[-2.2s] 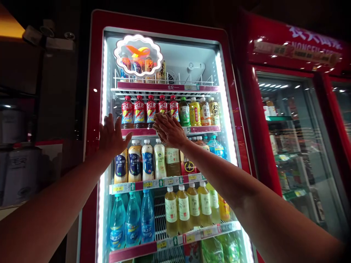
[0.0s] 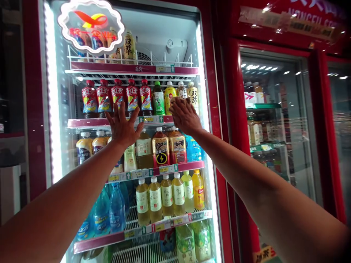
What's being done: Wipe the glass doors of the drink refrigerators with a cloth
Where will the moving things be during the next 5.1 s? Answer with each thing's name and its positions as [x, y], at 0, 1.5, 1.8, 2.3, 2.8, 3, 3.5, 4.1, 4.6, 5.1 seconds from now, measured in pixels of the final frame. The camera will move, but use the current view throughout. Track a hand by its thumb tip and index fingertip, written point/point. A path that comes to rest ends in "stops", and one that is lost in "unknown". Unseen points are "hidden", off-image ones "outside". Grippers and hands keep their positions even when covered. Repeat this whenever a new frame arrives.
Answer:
brown cleaning cloth: [182, 110] hidden [200, 111] [208, 111] [213, 110] [211, 111] [214, 105] [207, 104] [208, 100] [207, 97]
left hand: [143, 123]/[139, 109] [155, 124]/[149, 110] [154, 125]/[152, 110] [153, 126]/[159, 114] [169, 125]/[168, 110] [178, 124]/[179, 110] unknown

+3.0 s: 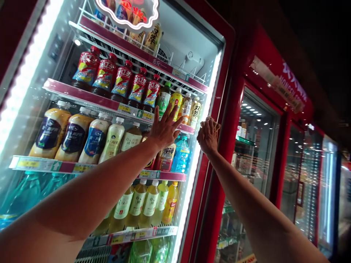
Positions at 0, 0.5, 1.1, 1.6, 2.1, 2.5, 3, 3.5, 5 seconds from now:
brown cleaning cloth: [210, 129] [213, 125] [208, 121] [210, 118] [210, 115] [202, 113] [192, 111] [190, 111] [159, 100]
right hand: [202, 131]/[204, 120] [205, 127]/[208, 115] [200, 124]/[202, 111] [202, 121]/[205, 109] [202, 117]/[204, 105] [194, 117]/[195, 104] [184, 113]/[187, 101] [183, 110]/[187, 99] [150, 101]/[156, 88]

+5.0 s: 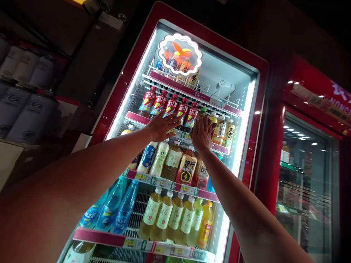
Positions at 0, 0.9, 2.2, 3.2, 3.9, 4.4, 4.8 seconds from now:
brown cleaning cloth: [203, 126] [190, 119] [169, 113] [160, 114] [154, 105] [144, 103] [139, 102]
left hand: [175, 134]/[182, 123] [154, 128]/[162, 117] [143, 126]/[148, 111] [138, 123]/[137, 105] [122, 116]/[130, 109] [118, 116]/[124, 104] [116, 116]/[122, 101]
right hand: [196, 127]/[201, 116] [180, 119]/[185, 109] [158, 117]/[160, 105] [149, 118]/[149, 104] [141, 108]/[143, 95] [131, 106]/[135, 96] [127, 106]/[128, 92]

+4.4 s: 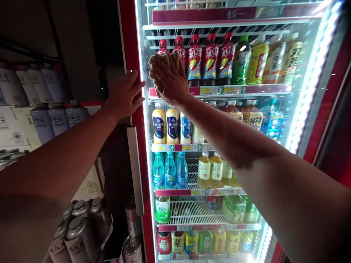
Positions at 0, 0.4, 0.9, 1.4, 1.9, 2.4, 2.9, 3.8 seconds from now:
brown cleaning cloth: [166, 69] [159, 71] [146, 72] [146, 59] [148, 51] [166, 47] [184, 53] [235, 53]
left hand: [145, 99]/[143, 82] [142, 100]/[140, 80] [141, 99]/[127, 68] [143, 104]/[122, 58] [143, 104]/[128, 53] [151, 63]/[141, 39] [160, 71]/[151, 45] [161, 71]/[151, 47]
right hand: [154, 79]/[150, 66] [148, 82]/[141, 64] [138, 84]/[130, 67] [137, 72]/[129, 52] [140, 61]/[134, 43] [156, 56]/[154, 34] [178, 61]/[175, 41] [227, 62]/[227, 41]

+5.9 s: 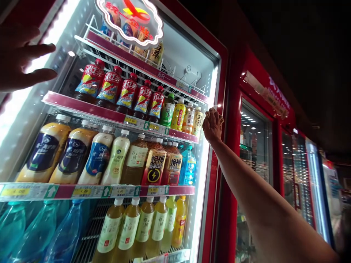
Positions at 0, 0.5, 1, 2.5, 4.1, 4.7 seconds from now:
brown cleaning cloth: [213, 119] [218, 117] [216, 114] [192, 93] [131, 60] [81, 24]
right hand: [207, 121]/[208, 112] [210, 115]/[214, 107] [209, 114]/[210, 104] [186, 91]/[188, 83] [114, 62]/[120, 47] [60, 26]/[60, 6]

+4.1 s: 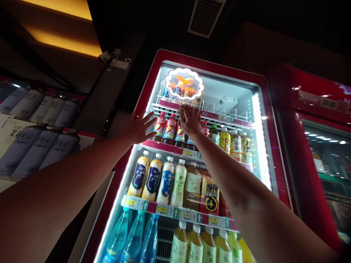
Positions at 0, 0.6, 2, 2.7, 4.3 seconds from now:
brown cleaning cloth: [189, 113] [163, 102] hidden [219, 116] [248, 107]
left hand: [157, 132]/[156, 118] [153, 134]/[144, 111] [154, 132]/[151, 118] [193, 121]/[188, 108] [193, 123]/[189, 111]
right hand: [179, 117]/[181, 107] [154, 106]/[154, 96] unknown

